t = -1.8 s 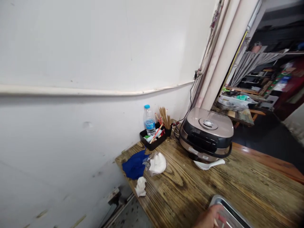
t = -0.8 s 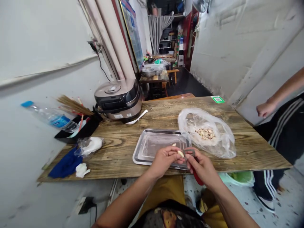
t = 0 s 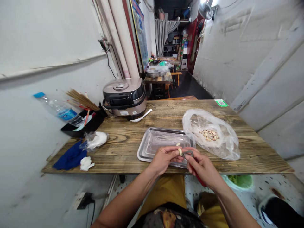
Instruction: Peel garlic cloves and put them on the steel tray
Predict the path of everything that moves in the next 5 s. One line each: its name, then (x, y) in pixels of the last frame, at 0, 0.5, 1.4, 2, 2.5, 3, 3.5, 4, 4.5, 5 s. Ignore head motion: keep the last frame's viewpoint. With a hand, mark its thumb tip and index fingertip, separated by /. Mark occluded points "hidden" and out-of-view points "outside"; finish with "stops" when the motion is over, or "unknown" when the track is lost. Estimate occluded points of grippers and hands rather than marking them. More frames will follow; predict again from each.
red-handled paring knife: (196, 170) (194, 169) (189, 161) (191, 160) (192, 160) (192, 160) (192, 160) (192, 161) (194, 161) (196, 159)
right hand: (186, 155)/(181, 153) (183, 154)/(178, 154) (182, 154)/(176, 147) (184, 155)/(177, 149) (184, 154)/(177, 149) (184, 155)/(178, 149) (185, 156)/(178, 148) (186, 155)/(179, 148) (189, 158)/(180, 151) (187, 154)/(181, 151)

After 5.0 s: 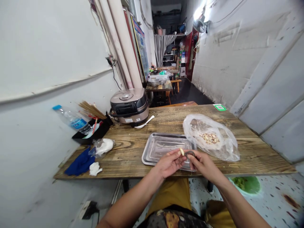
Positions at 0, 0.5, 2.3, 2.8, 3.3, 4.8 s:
red-handled paring knife: (196, 160) (194, 155) hidden (234, 162) hidden (219, 147)
garlic clove: hidden hidden hidden (207, 132) (182, 143) (179, 147)
left hand: (181, 152)/(183, 150) (183, 153)/(184, 151) (206, 137)/(206, 140) (207, 134)/(207, 134) (183, 144)/(185, 141) (177, 145)/(183, 143)

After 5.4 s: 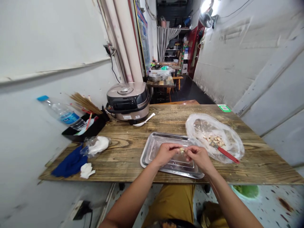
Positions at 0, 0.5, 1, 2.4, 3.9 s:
garlic clove: (182, 150) (181, 150) (217, 161) (236, 191) (241, 199)
left hand: (181, 150)/(183, 146) (181, 149)/(183, 146) (224, 163)/(222, 160) (254, 196)/(248, 191) (252, 208)/(245, 203)
right hand: (185, 150)/(184, 153) (184, 149)/(182, 151) (226, 165)/(221, 166) unknown

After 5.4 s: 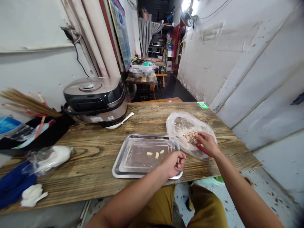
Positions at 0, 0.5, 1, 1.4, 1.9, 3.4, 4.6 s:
garlic clove: (195, 135) (205, 145) (200, 141) (198, 146) (194, 143) stops
left hand: (183, 158)/(183, 156) (206, 144)/(205, 147) (189, 141)/(192, 142) (188, 146)/(191, 148) (196, 142)/(196, 145) (195, 142)/(194, 141) (195, 143)/(194, 143)
right hand: (196, 135)/(194, 135) (207, 147)/(202, 142) (201, 142)/(198, 141) (200, 147)/(196, 146) (196, 144)/(193, 141) (195, 145)/(193, 141) (196, 142)/(194, 140)

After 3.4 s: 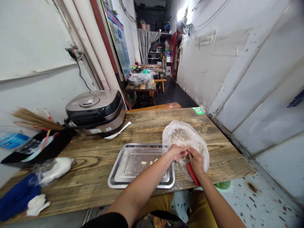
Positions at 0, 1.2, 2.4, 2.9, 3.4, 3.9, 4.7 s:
garlic clove: (187, 149) (187, 149) (188, 147) (186, 143) (187, 146) stops
left hand: (188, 150)/(187, 149) (188, 150)/(187, 150) (188, 147)/(191, 147) (187, 145)/(187, 143) (185, 147)/(188, 144) (185, 147)/(189, 145) (186, 146)/(188, 143)
right hand: (188, 152)/(186, 149) (189, 150)/(188, 147) (189, 147)/(188, 147) stops

